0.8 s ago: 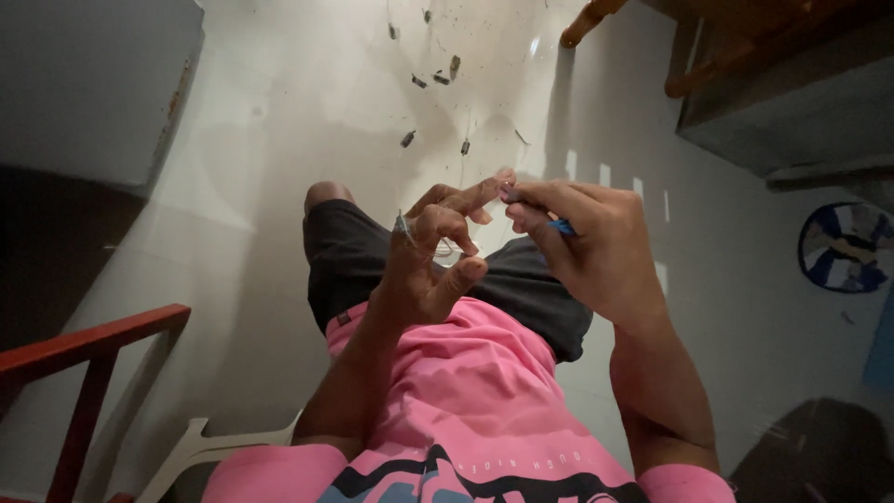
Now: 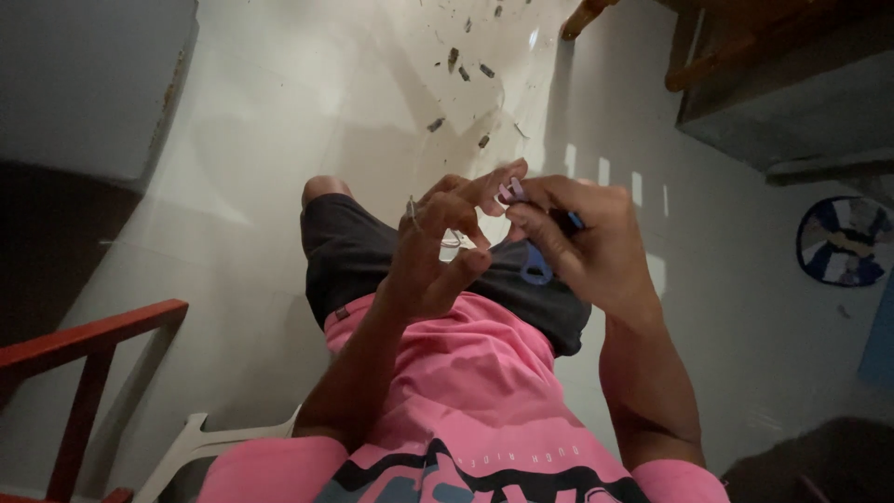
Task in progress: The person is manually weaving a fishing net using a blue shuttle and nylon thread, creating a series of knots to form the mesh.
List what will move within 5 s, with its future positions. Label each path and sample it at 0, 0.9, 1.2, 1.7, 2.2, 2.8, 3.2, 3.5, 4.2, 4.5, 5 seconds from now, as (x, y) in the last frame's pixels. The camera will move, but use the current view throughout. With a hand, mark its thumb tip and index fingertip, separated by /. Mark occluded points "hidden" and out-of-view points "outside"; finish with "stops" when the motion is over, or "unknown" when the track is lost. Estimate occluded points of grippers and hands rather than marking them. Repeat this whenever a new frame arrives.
small metal clipper with blue attachment: (545, 228) (569, 227) (549, 219) (533, 213) (527, 207) (527, 193) (603, 213) (617, 228) (601, 243) (588, 262) (554, 263)
nylon fishing net line with lead weights: (458, 112) (463, 111) (441, 115) (441, 120) (438, 112) (440, 89) (427, 104) (448, 107) (448, 127) stops
left hand: (485, 255)/(488, 237) (463, 236)/(471, 226) (459, 243)/(471, 237) (467, 250)/(471, 232) (473, 244)/(475, 226) (434, 158)/(459, 172) (403, 158)/(431, 159) (418, 151)/(444, 168) (492, 240)/(457, 261) (491, 256)/(459, 288) (494, 251)/(462, 285)
right hand: (509, 210)/(506, 206) (528, 199)/(517, 191) (508, 207)/(500, 198) (514, 209)/(492, 204) (527, 205)/(491, 192) (541, 154)/(527, 174) (618, 180)/(596, 201) (634, 193)/(612, 214) (565, 217)/(553, 213) (537, 247)/(531, 240) (533, 244)/(526, 230)

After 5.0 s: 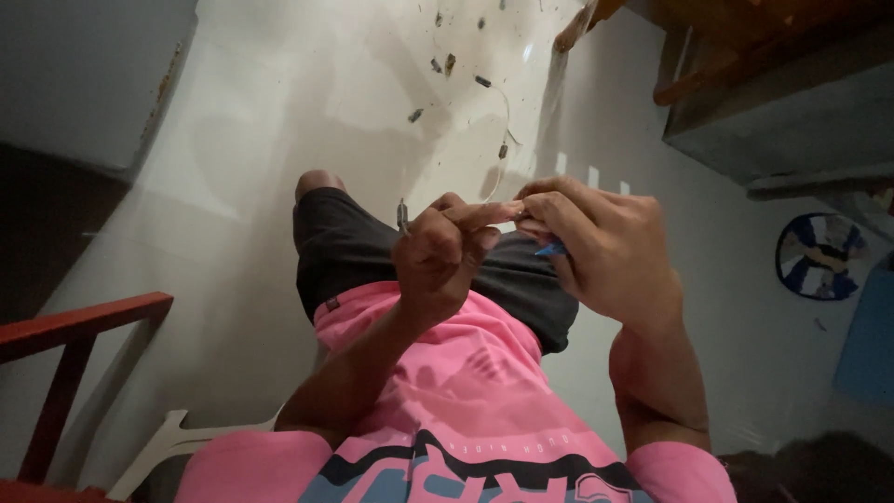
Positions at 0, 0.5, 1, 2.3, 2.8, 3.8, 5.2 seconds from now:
small metal clipper with blue attachment: (549, 247) (551, 238) (578, 217) (588, 232) (597, 237) (540, 244) (610, 239)
nylon fishing net line with lead weights: (451, 115) (465, 108) (471, 103) (485, 117) (455, 121) (458, 128) (467, 137)
left hand: (492, 234)/(459, 267) (495, 221)/(464, 250) (463, 198)/(451, 218) (517, 192)/(524, 192) (498, 210)/(502, 213) (507, 210)/(507, 202) (460, 200)/(484, 155)
right hand: (530, 227)/(523, 216) (533, 216)/(534, 209) (553, 194)/(548, 191) (591, 201)/(574, 210) (549, 220)/(550, 227) (517, 222)/(518, 215) (634, 204)/(621, 209)

